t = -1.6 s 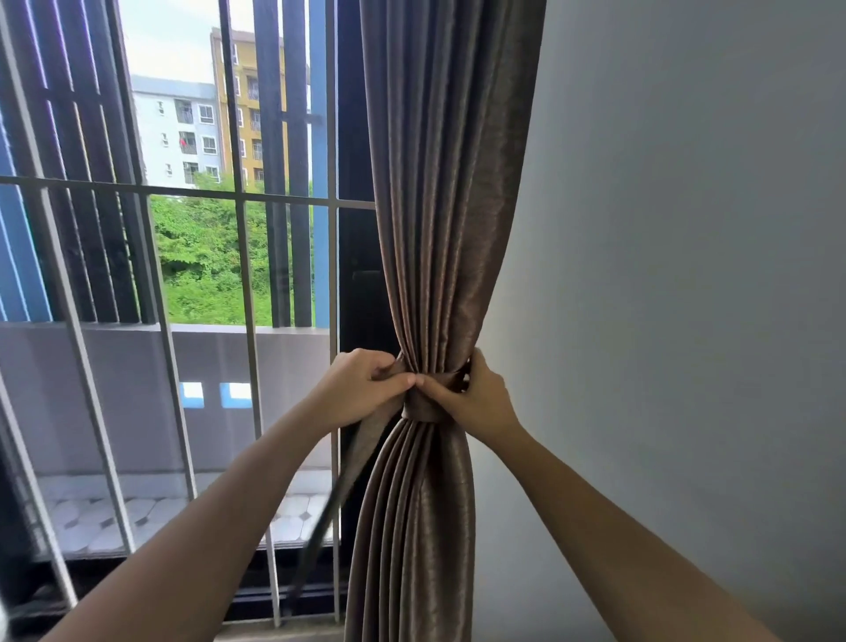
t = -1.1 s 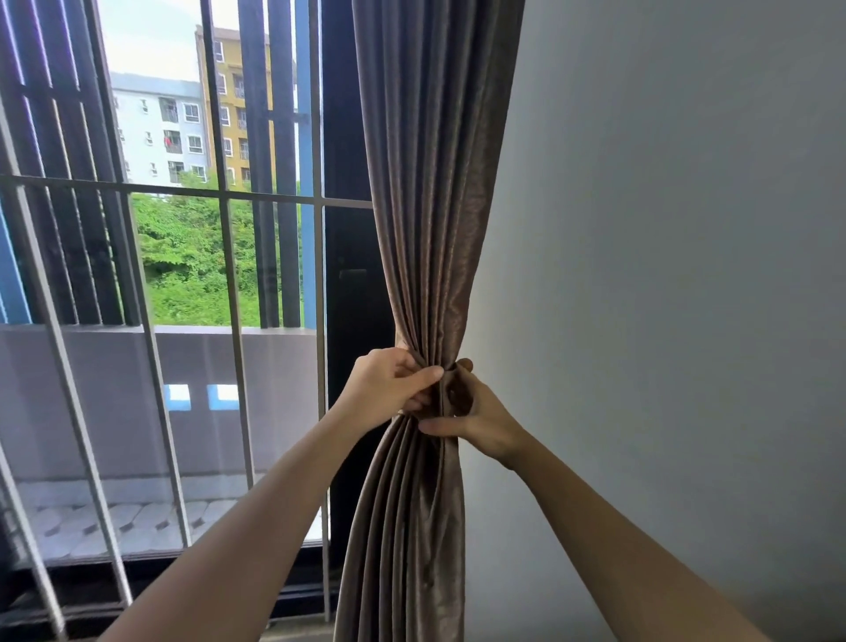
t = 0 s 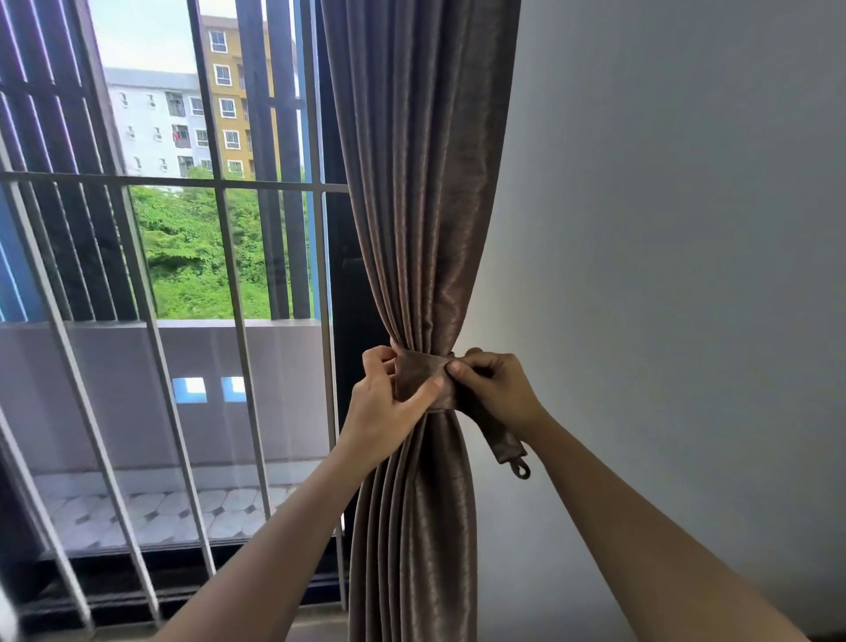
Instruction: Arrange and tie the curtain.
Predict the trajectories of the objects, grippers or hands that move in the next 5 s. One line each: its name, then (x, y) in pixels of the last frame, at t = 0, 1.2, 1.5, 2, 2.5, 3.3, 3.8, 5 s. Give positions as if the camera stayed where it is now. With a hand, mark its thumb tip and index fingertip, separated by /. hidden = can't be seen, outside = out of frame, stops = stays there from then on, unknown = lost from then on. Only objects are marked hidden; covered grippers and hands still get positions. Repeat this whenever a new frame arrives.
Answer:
brown pleated curtain: (420, 278) (406, 278) (404, 277) (404, 280) (416, 281) (435, 289) (425, 275) (442, 279)
brown fabric tieback: (426, 376) (436, 380) (433, 381) (434, 381) (428, 387) (436, 398) (443, 387) (445, 402)
left hand: (437, 375)/(402, 350) (424, 348)/(403, 346) (423, 347)/(401, 344) (424, 347)/(400, 343) (437, 415)/(405, 378) (427, 487)/(404, 485) (434, 376)/(434, 349) (412, 365)/(416, 359)
right hand: (449, 361)/(440, 365) (478, 397)/(480, 390) (478, 389)/(473, 367) (481, 390)/(476, 372) (478, 445)/(465, 434) (455, 474)/(443, 473) (452, 382)/(440, 346) (462, 373)/(460, 360)

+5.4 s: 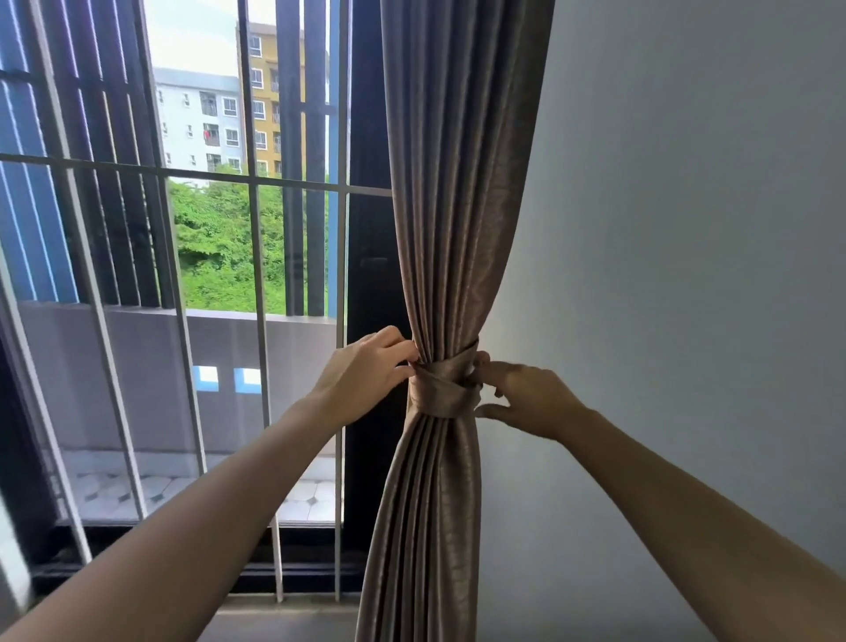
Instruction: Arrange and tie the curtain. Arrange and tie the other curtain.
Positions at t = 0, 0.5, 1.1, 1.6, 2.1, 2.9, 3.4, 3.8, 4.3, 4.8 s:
left hand: (415, 361)/(415, 354) (378, 378)/(383, 369) (425, 417)/(403, 421) (420, 438)/(416, 428) (447, 451)/(424, 471) (425, 438)/(411, 452) (394, 416)/(383, 422) (243, 360)/(230, 341) outside outside
right hand: (478, 405)/(471, 384) (461, 362)/(476, 379) (458, 430)/(464, 442) (440, 434)/(450, 425) (483, 437)/(488, 442) (450, 447)/(468, 429) (451, 420)/(461, 402) (273, 377)/(284, 346) (35, 303)/(39, 290) outside

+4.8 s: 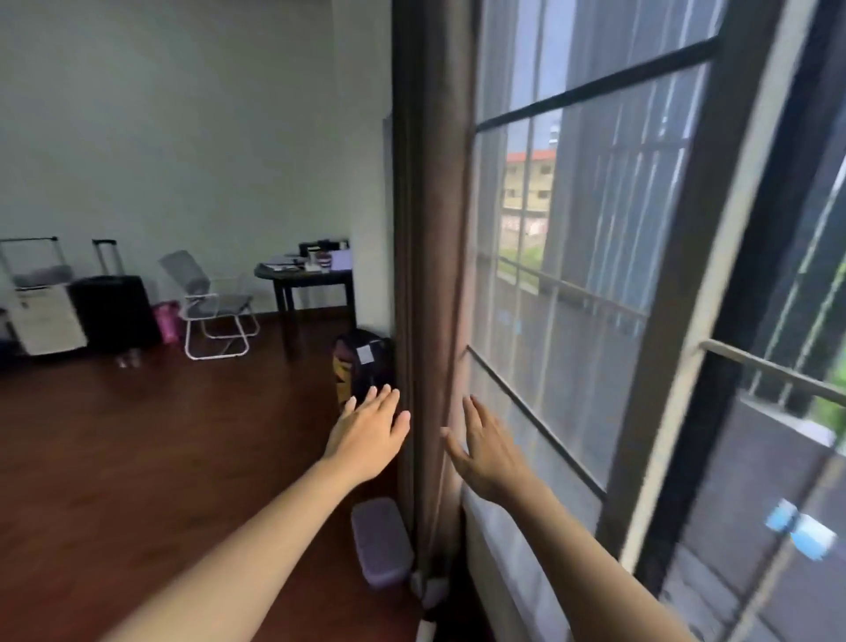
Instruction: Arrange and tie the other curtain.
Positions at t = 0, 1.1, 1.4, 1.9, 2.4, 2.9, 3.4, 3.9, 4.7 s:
brown pleated curtain: (432, 291) (432, 291) (447, 265) (468, 277) (469, 282) (471, 280) (472, 278) stops
left hand: (404, 411)/(394, 383) (371, 272)/(370, 263) (402, 274)/(400, 254) (409, 256)/(419, 248) (402, 264)/(415, 263) (399, 274)/(399, 274) (406, 275)/(417, 278) (405, 273)/(416, 277) (412, 277)/(422, 276)
right hand: (443, 425)/(469, 388) (380, 295)/(403, 289) (396, 296)/(411, 282) (409, 268)/(421, 255) (399, 307)/(410, 299) (394, 319)/(408, 307) (402, 287)/(410, 274) (402, 320)/(412, 312) (399, 300)/(407, 284)

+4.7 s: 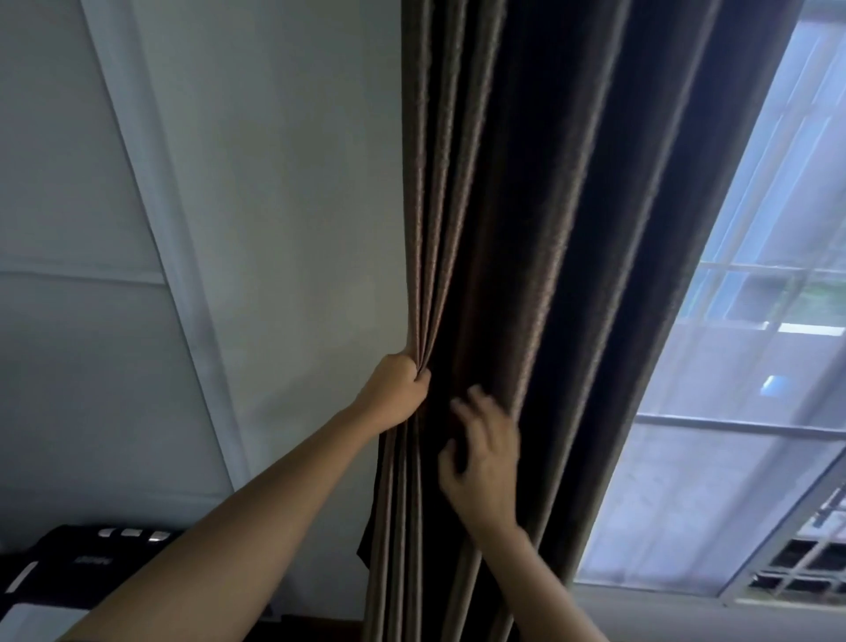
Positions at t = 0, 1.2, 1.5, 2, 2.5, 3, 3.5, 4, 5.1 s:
brown pleated curtain: (529, 304) (546, 309) (533, 310) (534, 310) (539, 306) (522, 300) (487, 295) (480, 297) (472, 291)
left hand: (428, 367)/(428, 351) (498, 392)/(479, 397) (463, 373)/(465, 354) (461, 380)/(467, 376) (504, 393)/(503, 402) (468, 381)/(471, 389) (473, 381)/(476, 389) (475, 377)/(478, 374) (441, 422)/(457, 405)
right hand: (456, 433)/(469, 388) (436, 489)/(433, 427) (531, 392)/(556, 349) (490, 446)/(480, 389) (463, 462)/(450, 419) (572, 395)/(643, 358) (483, 464)/(470, 399) (440, 496)/(452, 400) (511, 352)/(498, 342)

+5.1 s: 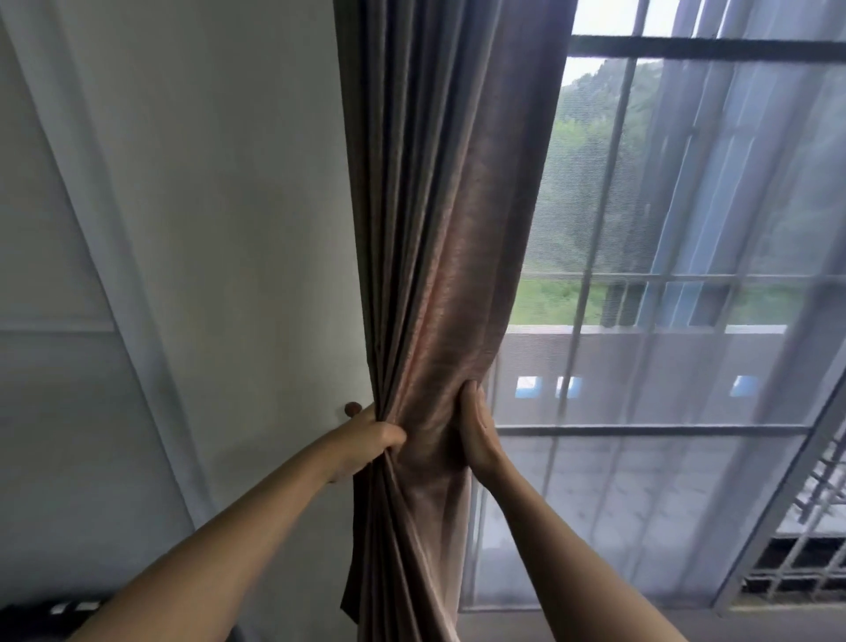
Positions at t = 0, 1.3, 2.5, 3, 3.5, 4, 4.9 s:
brown pleated curtain: (430, 318) (432, 315) (441, 332) (467, 330) (441, 328) (295, 331) (357, 355)
brown fabric tieback: (357, 543) (357, 543) (357, 543) (357, 543) (357, 543) (357, 543) (427, 489)
left hand: (402, 453)/(419, 434) (404, 426)/(418, 397) (440, 425)/(450, 423) (508, 432)/(469, 400) (467, 422)/(451, 410) (336, 404)/(326, 377) (393, 415)/(385, 388)
right hand: (468, 376)/(459, 365) (468, 387)/(449, 399) (457, 439)/(425, 438) (455, 459)/(433, 443) (433, 450)/(404, 449) (377, 452)/(388, 450) (430, 465)/(437, 496)

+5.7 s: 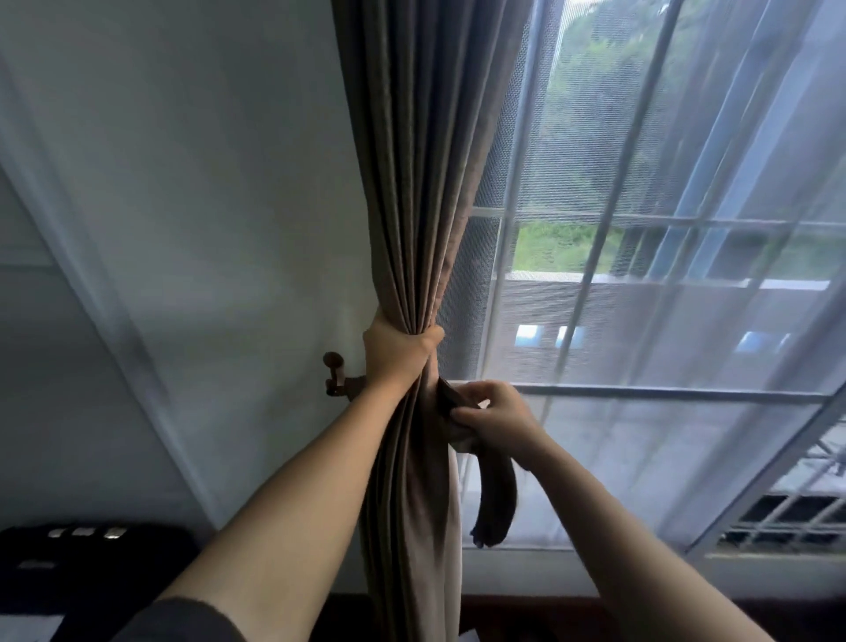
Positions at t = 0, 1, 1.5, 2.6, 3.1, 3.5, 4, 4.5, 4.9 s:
brown pleated curtain: (412, 265) (447, 276) (444, 275) (434, 311) (430, 311) (433, 321) (428, 323) (443, 318) (442, 318)
brown fabric tieback: (482, 443) (463, 456) (446, 419) (384, 441) (356, 434) (348, 420) (335, 415) (360, 421) (310, 436)
left hand: (439, 328)/(418, 309) (470, 327)/(451, 340) (464, 326)/(443, 329) (388, 417)/(391, 422) (395, 409)/(415, 425) (411, 414)/(421, 415) (404, 415)/(425, 424) (411, 408)/(428, 418) (395, 401)/(398, 413)
right hand: (454, 421)/(439, 405) (413, 414)/(429, 400) (402, 409)/(434, 384) (404, 437)/(422, 421) (400, 450)/(410, 422) unknown

